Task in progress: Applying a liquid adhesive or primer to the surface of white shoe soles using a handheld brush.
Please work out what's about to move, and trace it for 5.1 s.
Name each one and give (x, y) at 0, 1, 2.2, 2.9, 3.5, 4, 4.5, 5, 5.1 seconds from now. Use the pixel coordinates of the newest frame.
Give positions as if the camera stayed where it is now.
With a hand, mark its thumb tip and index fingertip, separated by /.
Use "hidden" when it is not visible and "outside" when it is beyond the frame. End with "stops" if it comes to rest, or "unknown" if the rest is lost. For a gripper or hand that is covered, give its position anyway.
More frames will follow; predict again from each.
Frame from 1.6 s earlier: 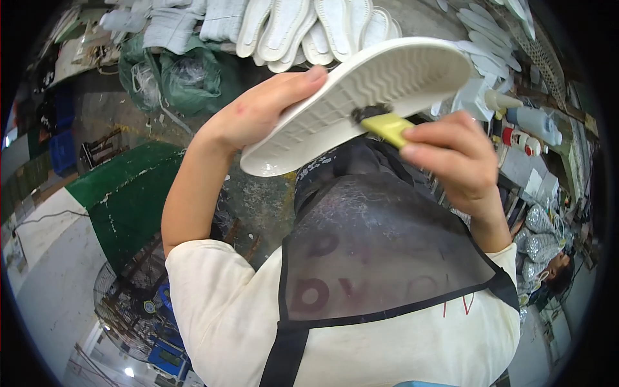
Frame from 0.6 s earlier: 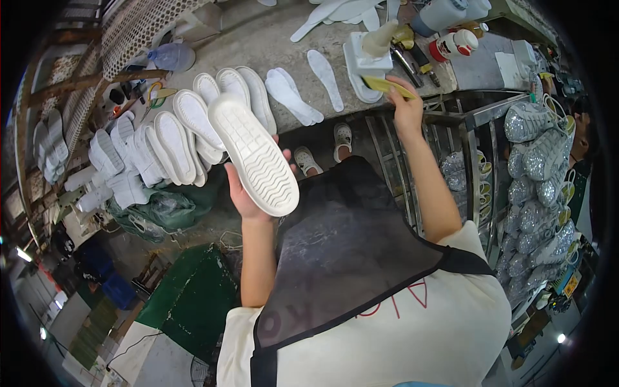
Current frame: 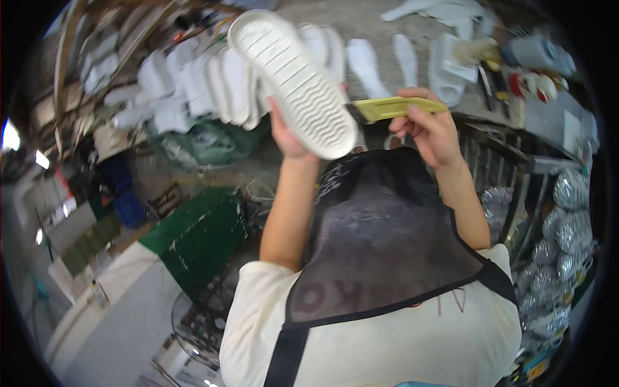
yellow-handled brush: (389, 107) (274, 196) (331, 78) (379, 47) (311, 77) (384, 102) (435, 100) (464, 104) (462, 108)
white shoe sole: (293, 85) (284, 155) (316, 104) (283, 115) (303, 121) (259, 74) (278, 64) stops
thin white insole insert: (366, 68) (366, 68) (366, 68) (342, 46) (290, 123) (257, 73) (278, 63) stops
left hand: (263, 102)/(302, 66) (235, 164)/(274, 137) (277, 112)/(336, 99) (245, 127)/(280, 104) (295, 132)/(285, 110) (261, 78)/(247, 65) (254, 60)/(227, 54) outside outside
right hand: (408, 108)/(397, 92) (305, 215)/(278, 211) (340, 111)/(331, 96) (390, 36)/(384, 30) (317, 73)/(318, 67) (389, 99)/(391, 91) (441, 99)/(441, 94) (468, 105)/(468, 98) (464, 108)/(463, 102)

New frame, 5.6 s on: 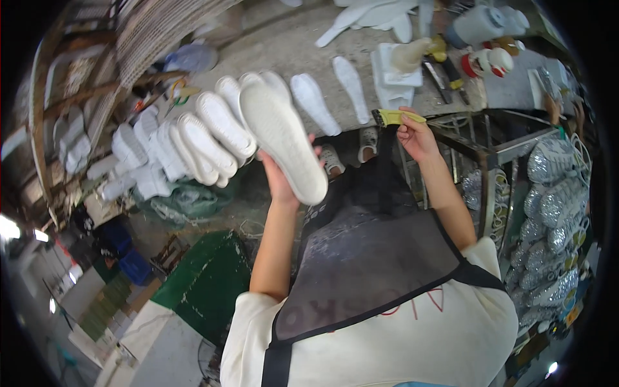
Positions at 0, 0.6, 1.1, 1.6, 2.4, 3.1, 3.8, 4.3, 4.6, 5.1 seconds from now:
yellow-handled brush: (397, 118) (244, 209) (226, 259) (248, 243) (306, 154) (396, 119) (243, 258) (250, 276) (258, 286) (262, 211)
white shoe sole: (281, 140) (181, 182) (230, 183) (232, 226) (203, 169) (258, 135) (202, 195) (228, 241) (227, 250) (213, 236)
left hand: (255, 153)/(298, 130) (177, 193)/(178, 155) (186, 185)/(228, 175) (205, 218)/(239, 215) (137, 204)/(181, 142) (226, 160)/(262, 124) (169, 208)/(209, 181) (202, 234)/(238, 224) (200, 240)/(234, 233) (161, 234)/(199, 203)
right hand: (404, 117)/(400, 108) (260, 211)/(250, 204) (247, 266)/(231, 270) (270, 253)/(250, 254) (331, 165)/(312, 152) (405, 119)/(400, 109) (265, 253)/(242, 262) (273, 283)/(250, 284) (282, 296)/(262, 298) (282, 215)/(260, 212)

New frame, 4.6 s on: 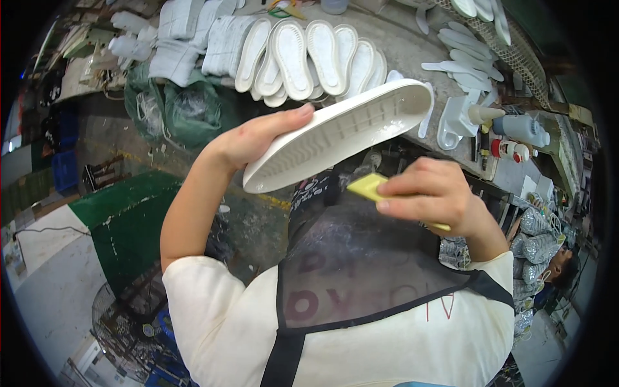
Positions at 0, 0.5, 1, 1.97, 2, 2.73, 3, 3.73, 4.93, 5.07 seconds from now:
yellow-handled brush: (377, 190) (429, 116) (444, 118) (397, 98) (395, 101) (435, 140) (448, 150) (449, 140) hidden hidden
white shoe sole: (339, 134) (358, 101) (343, 97) (380, 106) (376, 114) (361, 39) (361, 39) (361, 39) (341, 58) (344, 56)
white shoe sole: hidden hidden hidden outside outside outside outside (395, 66) (413, 141) (417, 134)
thin white insole insert: (426, 111) (426, 111) (426, 111) (371, 112) (367, 118) (337, 56) (337, 56) hidden (343, 56) (345, 54)
left hand: (308, 101)/(326, 129) (237, 61)/(313, 73) (313, 79)/(347, 91) (372, 121)/(362, 93) (366, 130)/(357, 101) (307, 25)/(302, 19) outside (391, 96)/(394, 84) (335, 73)/(329, 38) (341, 78)/(333, 44)
right hand: (405, 212)/(387, 205) (438, 131)/(434, 115) (447, 121)/(446, 113) (404, 99)/(405, 92) (400, 102)/(401, 95) (439, 143)/(441, 137) (452, 152)/(454, 146) (459, 125)/(448, 122) (439, 117)/(428, 113) (439, 111)/(427, 107)

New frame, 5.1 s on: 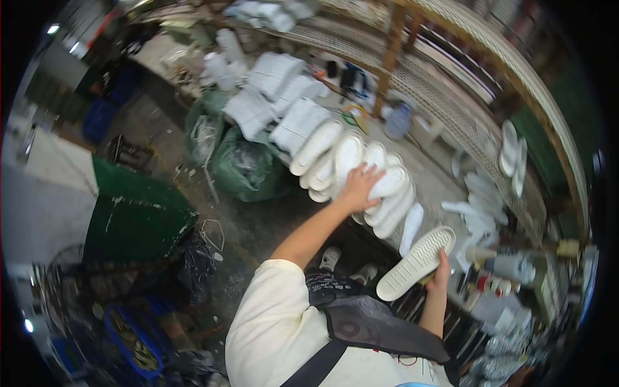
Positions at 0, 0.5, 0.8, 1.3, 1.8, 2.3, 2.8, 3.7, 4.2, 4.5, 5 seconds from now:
yellow-handled brush: hidden (429, 244) hidden hidden hidden hidden (456, 258) (434, 276) (426, 261) (413, 273) (401, 273)
white shoe sole: (416, 263) (420, 215) (406, 187) (422, 178) (432, 230) (403, 239) (429, 256) (412, 249) (413, 206) (406, 193) (416, 233)
left hand: (375, 201)/(380, 171) (292, 270)/(285, 266) (407, 281)/(419, 279) outside/(484, 385) (295, 275)/(294, 280) (296, 268)/(288, 274) (423, 240)/(426, 258) (395, 231)/(410, 240) (397, 202)/(427, 202) (375, 180)/(421, 190) (431, 210)/(421, 229)
right hand: (440, 248)/(432, 243) (445, 206)/(436, 205) (425, 171)/(421, 174) (434, 172)/(429, 174) (450, 214)/(447, 209) (421, 235)/(421, 229) (455, 252)/(453, 248) (434, 277)/(435, 272) (430, 267)/(431, 256) (423, 272)/(421, 263) (413, 295)/(405, 288)

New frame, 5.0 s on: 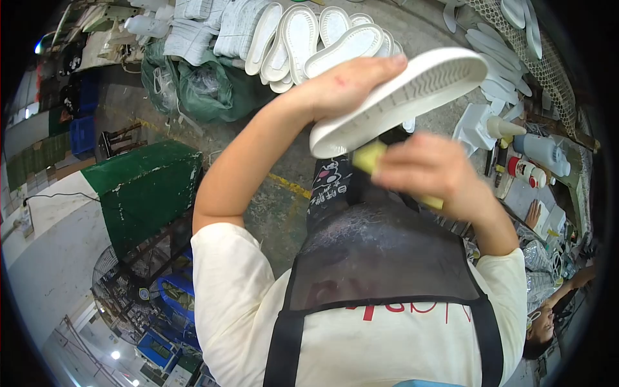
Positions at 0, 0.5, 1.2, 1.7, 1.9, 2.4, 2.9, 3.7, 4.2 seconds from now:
yellow-handled brush: (379, 163) (415, 149) (415, 144) (459, 155) (455, 156) (401, 144) (396, 143) (418, 167) (443, 109)
white shoe sole: (399, 100) (370, 122) (337, 85) (341, 93) (359, 85) (341, 55) (409, 85) (360, 129) (345, 132)
left hand: (403, 59)/(405, 92) (348, 91)/(365, 114) (284, 89)/(345, 68) (333, 95)/(362, 88) (352, 89)/(383, 82) (326, 63)/(387, 41) (394, 50)/(421, 82) (343, 112)/(364, 121) (259, 87)/(341, 95)
right hand: (406, 194)/(388, 185) (431, 180)/(422, 169) (426, 151)/(424, 130) (459, 156)/(460, 150) (460, 158)/(459, 149) (430, 151)/(420, 137) (426, 172)/(409, 165) (453, 180)/(437, 165) (455, 123)/(446, 103)

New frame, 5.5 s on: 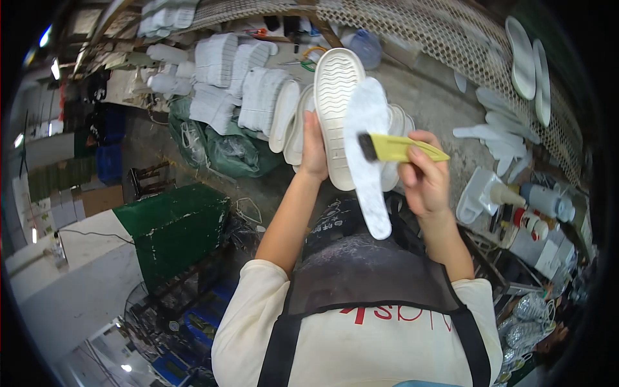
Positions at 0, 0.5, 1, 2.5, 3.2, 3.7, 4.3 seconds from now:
yellow-handled brush: (401, 148) (366, 121) (422, 147) (465, 216) (399, 233) (384, 269) (373, 285)
white shoe sole: (338, 118) (328, 167) (313, 127) stops
white shoe sole: (520, 57) (520, 57) (520, 57) (488, 50) (366, 181) (403, 193) (374, 231)
thin white insole insert: (368, 155) (326, 160) (316, 123) (309, 124) stops
left hand: (302, 111)/(341, 99) (327, 172)/(323, 144) (313, 116)/(308, 106) (465, 34)/(458, 31) (344, 185)/(394, 168) (369, 175)/(415, 192) (363, 229)/(374, 222)
right hand: (415, 143)/(411, 132) (372, 117)/(373, 112) (428, 148)/(430, 141) (464, 217)/(465, 211) (412, 237)/(407, 229) (407, 270)/(392, 270) (403, 277)/(384, 279)

